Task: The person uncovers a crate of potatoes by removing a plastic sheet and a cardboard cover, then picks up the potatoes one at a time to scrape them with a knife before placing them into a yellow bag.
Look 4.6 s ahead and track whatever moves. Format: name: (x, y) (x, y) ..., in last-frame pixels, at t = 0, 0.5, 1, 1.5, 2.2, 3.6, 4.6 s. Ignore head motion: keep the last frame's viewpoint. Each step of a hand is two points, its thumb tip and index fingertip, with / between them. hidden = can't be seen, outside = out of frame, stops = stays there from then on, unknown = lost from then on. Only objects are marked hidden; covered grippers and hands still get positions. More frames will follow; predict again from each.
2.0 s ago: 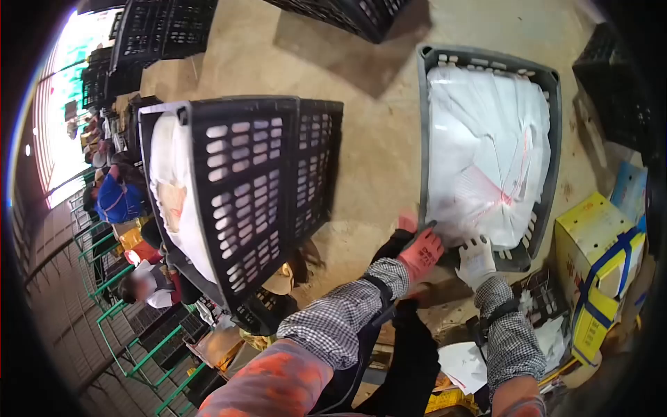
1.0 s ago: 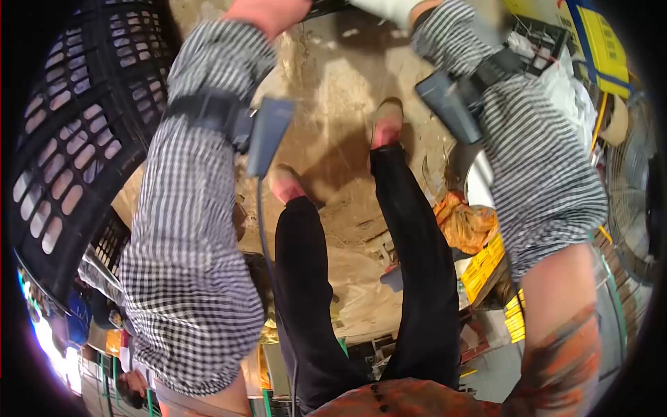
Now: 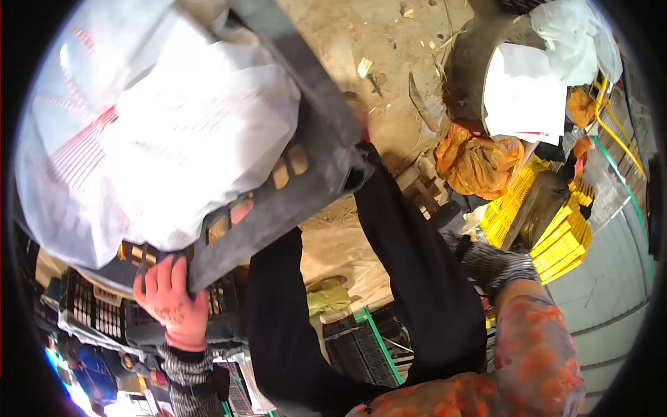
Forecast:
dark plastic crate of potatoes: (193, 141) (177, 120) (125, 74) (151, 71) (152, 110) (149, 103) (149, 103)
translucent white plastic sheet: (156, 136) (156, 136) (156, 136) (156, 136) (157, 106) (184, 145) (182, 138)
red and white string: (106, 117) (106, 117) (106, 117) (106, 117) (193, 164) (290, 246) (297, 247)
left hand: (195, 289)/(180, 258) (195, 289)/(176, 259) (193, 279)/(181, 266) (221, 280)/(210, 271) (208, 224)/(194, 188) (247, 352)/(239, 344) (249, 319)/(244, 312)
right hand: (392, 216)/(388, 206) (333, 147)/(331, 135) (428, 113)/(434, 103) (329, 59)/outside (330, 150)/(323, 67) (440, 243)/(438, 220) (412, 226)/(400, 211)

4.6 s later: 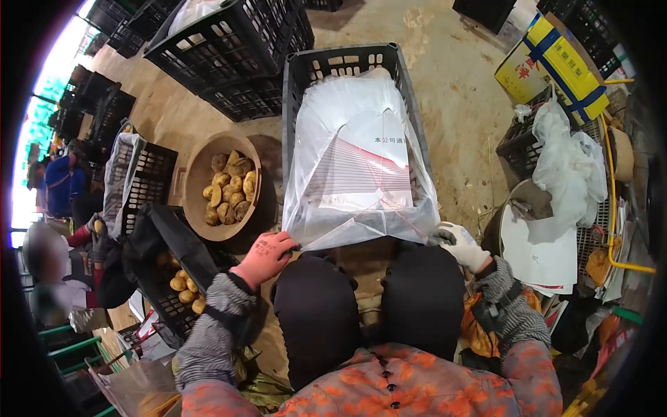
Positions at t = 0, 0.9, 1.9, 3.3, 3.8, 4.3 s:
translucent white plastic sheet: (356, 162) (352, 150) (354, 149) (355, 152) (359, 148) (350, 134)
red and white string: (381, 206) (354, 166) (350, 157) (352, 151) (352, 151) (389, 154)
left hand: (288, 258)/(297, 246) (296, 235)/(292, 220) (298, 236)/(297, 218) (269, 178)/(260, 156) (304, 142)/(307, 132) (317, 169)/(323, 160)
right hand: (437, 246)/(433, 236) (348, 125)/(349, 118) (379, 85)/(373, 68) (393, 85)/(379, 66) (320, 115)/(323, 113) (431, 166)/(419, 159)

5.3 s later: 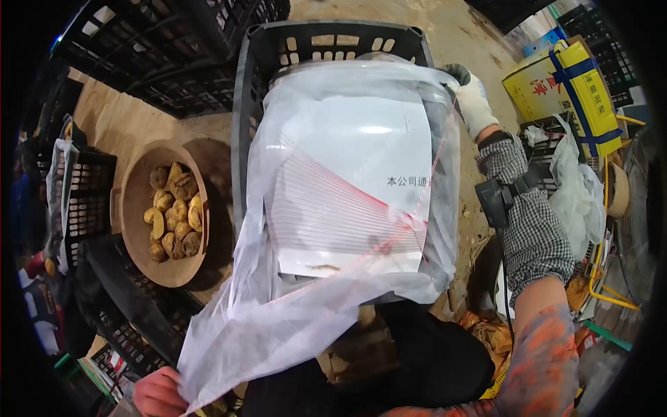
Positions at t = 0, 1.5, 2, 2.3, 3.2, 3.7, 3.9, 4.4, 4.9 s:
translucent white plastic sheet: (349, 193) (419, 370) (334, 173) (349, 176) (355, 156) (351, 152) (348, 155) (352, 153) (358, 155)
red and white string: (409, 224) (465, 394) (465, 394) (465, 394) (438, 97) (437, 99) (431, 99) (433, 107) (433, 107)
right hand: (442, 82)/(438, 69) (489, 414)/(464, 411) (561, 281)/(557, 269) (536, 224)/(541, 194) (411, 40)/(409, 40) (427, 58)/(423, 55) (427, 27)/(427, 29) (439, 118)/(440, 120) (487, 173)/(484, 153)

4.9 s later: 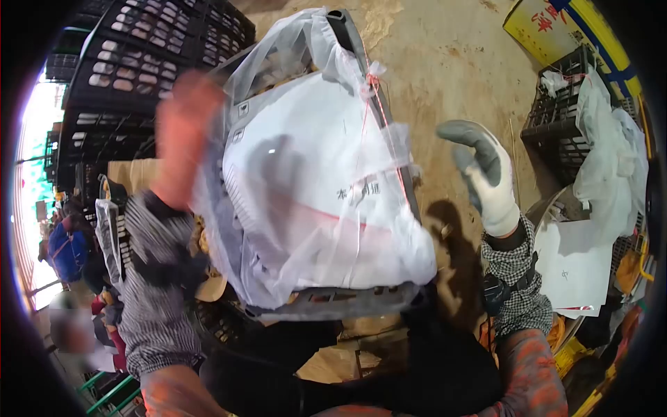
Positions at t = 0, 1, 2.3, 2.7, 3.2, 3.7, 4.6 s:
translucent white plastic sheet: (313, 172) (310, 193) (314, 189) (307, 192) stops
white cardboard cover with red stripes: (307, 182) (307, 182) (320, 189) (316, 182) (291, 234) (502, 192) (583, 265)
left hand: (229, 112)/(226, 92) (365, 403)/(378, 383) (272, 234)/(265, 222) (274, 218)/(252, 207) (329, 334)/(294, 287) (496, 367)/(503, 288) (160, 380)/(154, 366)
right hand: (450, 165)/(445, 137) (480, 265)/(488, 243) (432, 286)/(426, 270) (481, 256)/(474, 244) (508, 314)/(492, 211) (580, 303)/(582, 285) (556, 358)/(556, 355)

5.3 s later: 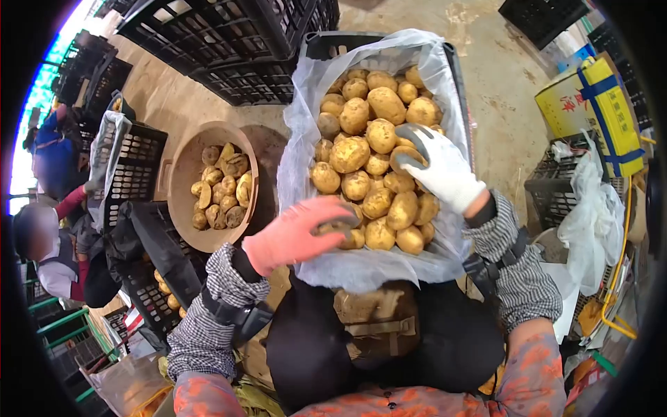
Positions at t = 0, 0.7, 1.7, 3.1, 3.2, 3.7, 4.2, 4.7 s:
large round potato: (381, 136) (381, 136) (381, 136) (358, 171) (354, 175) (360, 177) (207, 225) (181, 359)
left hand: (336, 237)/(351, 217) (322, 134)/(326, 122) (329, 135)/(336, 118) (354, 188)/(349, 153) (356, 187)/(348, 153) (341, 174)/(347, 153) (169, 213)/(201, 181) (172, 364)/(175, 346)
right hand: (407, 163)/(407, 133) (407, 119)/(402, 110) (414, 115)/(410, 103) (355, 200)/(356, 143) (352, 203)/(354, 146) (358, 205)/(357, 150) (451, 175)/(450, 136) (339, 355)/(318, 325)

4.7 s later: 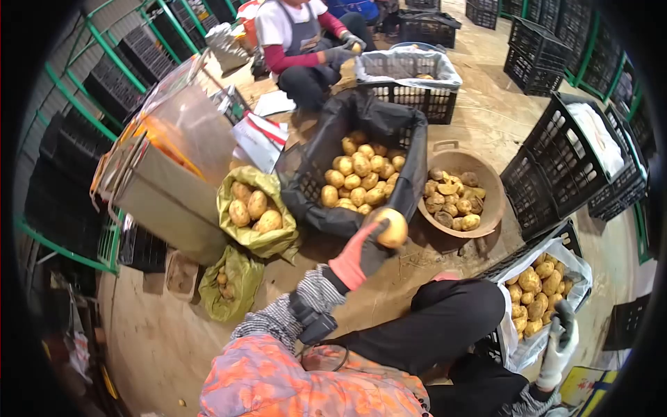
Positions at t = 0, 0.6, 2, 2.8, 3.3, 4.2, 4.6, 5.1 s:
large round potato: (390, 228) (245, 216) (250, 222) hidden hidden hidden hidden hidden
yellow woven bag of large potatoes: (255, 212) (255, 212) (254, 212) (254, 209) (254, 210) (249, 215) (241, 210) (241, 206)
left hand: (378, 218)/(393, 217) (255, 213)/(235, 204) (270, 229)/(271, 227) (212, 214)/(211, 209) (244, 226)/(243, 223) (210, 262)/(209, 260) (223, 236)/(226, 236) (231, 242)/(234, 238)
right hand: (555, 321)/(561, 307) (544, 327)/(544, 319) (551, 325)/(551, 321) (554, 335)/(556, 327) (555, 327)/(557, 319) (479, 253)/(479, 243) (471, 269)/(477, 259) (259, 190)/(266, 170)

